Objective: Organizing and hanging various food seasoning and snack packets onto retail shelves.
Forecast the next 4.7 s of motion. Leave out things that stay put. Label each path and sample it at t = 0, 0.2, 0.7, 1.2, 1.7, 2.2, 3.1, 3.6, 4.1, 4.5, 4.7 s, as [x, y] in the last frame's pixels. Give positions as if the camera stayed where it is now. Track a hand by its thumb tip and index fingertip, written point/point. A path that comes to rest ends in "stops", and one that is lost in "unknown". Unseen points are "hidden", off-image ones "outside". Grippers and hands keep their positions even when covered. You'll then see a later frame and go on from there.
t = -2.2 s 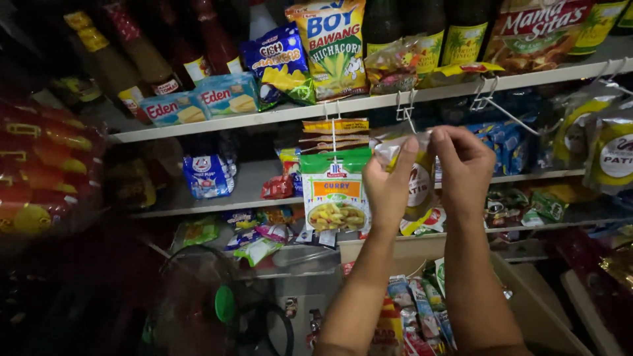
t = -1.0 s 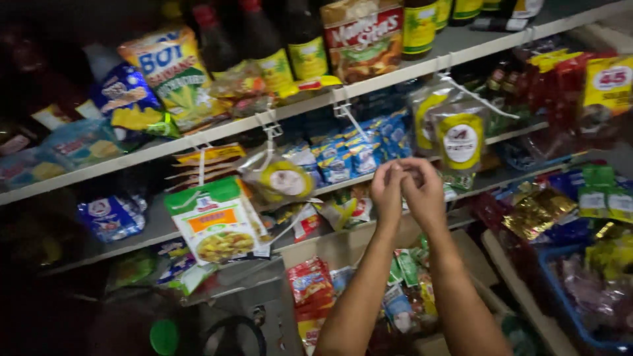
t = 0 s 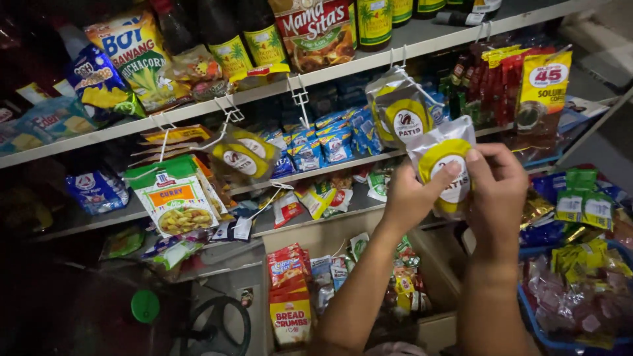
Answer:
yellow Patis fish sauce pouch: [443, 168] [411, 180] [231, 204] [200, 183] [227, 178] [260, 150] [249, 155] [249, 155] [249, 155] [249, 155] hidden
yellow Patis fish sauce pouch: [405, 118] [405, 118] [405, 118] [405, 118] [405, 118] [405, 118] [422, 121] [442, 156] [346, 191] [205, 221] [183, 216]
left hand: [453, 165]/[453, 158] [418, 166]/[421, 158] [238, 173]/[244, 172] [209, 150]/[219, 148] [224, 148]/[234, 146] [257, 147]/[260, 144] [422, 144]/[414, 139] [454, 179]/[439, 147] [361, 181]/[363, 169] [225, 200]/[239, 195] [204, 193]/[220, 188]
right hand: [469, 153]/[467, 151] [437, 163]/[437, 161] [265, 168]/[266, 163] [225, 137]/[228, 135] [248, 146]/[252, 141] [285, 161]/[291, 161] [430, 135]/[454, 110] [472, 134]/[464, 135] [387, 157]/[384, 156] [233, 165]/[237, 165] [211, 158]/[216, 160]

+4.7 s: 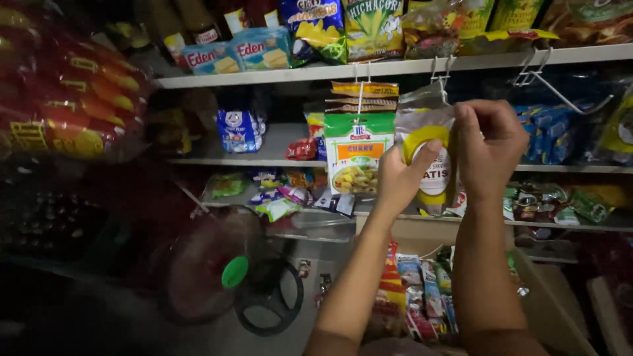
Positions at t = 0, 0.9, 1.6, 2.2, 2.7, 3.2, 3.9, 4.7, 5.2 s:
yellow Patis fish sauce pouch: [428, 163] [439, 125] [413, 125] [413, 125] [413, 125] [413, 125] hidden hidden hidden
yellow Patis fish sauce pouch: [622, 129] [622, 129] [622, 129] [632, 134] outside [530, 147] [405, 127] [425, 111] [445, 122]
left hand: [436, 145]/[435, 145] [443, 116]/[429, 108] [526, 173]/[523, 169] [628, 149]/[612, 138] outside [526, 148]/[514, 131] [418, 128]/[417, 112] [422, 131]/[416, 129] [478, 160]/[477, 156]
right hand: [464, 108]/[464, 112] [456, 138]/[463, 126] [538, 170]/[535, 165] outside outside [556, 146]/[562, 137] [451, 93]/[455, 89] [446, 112]/[465, 102] [489, 159]/[490, 154]

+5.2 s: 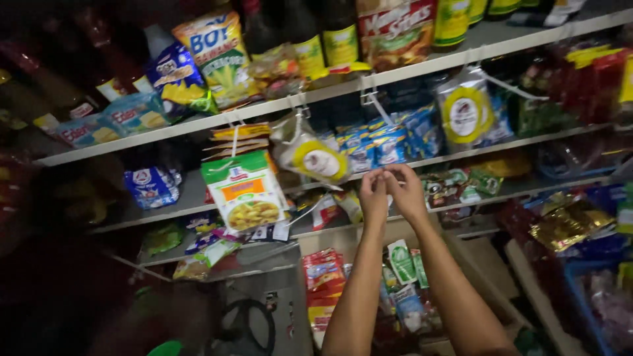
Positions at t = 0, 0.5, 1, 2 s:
yellow Patis fish sauce pouch: [464, 114] [474, 114] [540, 151] [262, 197]
left hand: [383, 173]/[382, 170] [460, 144]/[444, 130] [534, 175]/[522, 148] [291, 192]/[294, 179]
right hand: [387, 173]/[389, 167] [482, 132]/[495, 116] [542, 159]/[537, 155] [302, 150]/[303, 147]

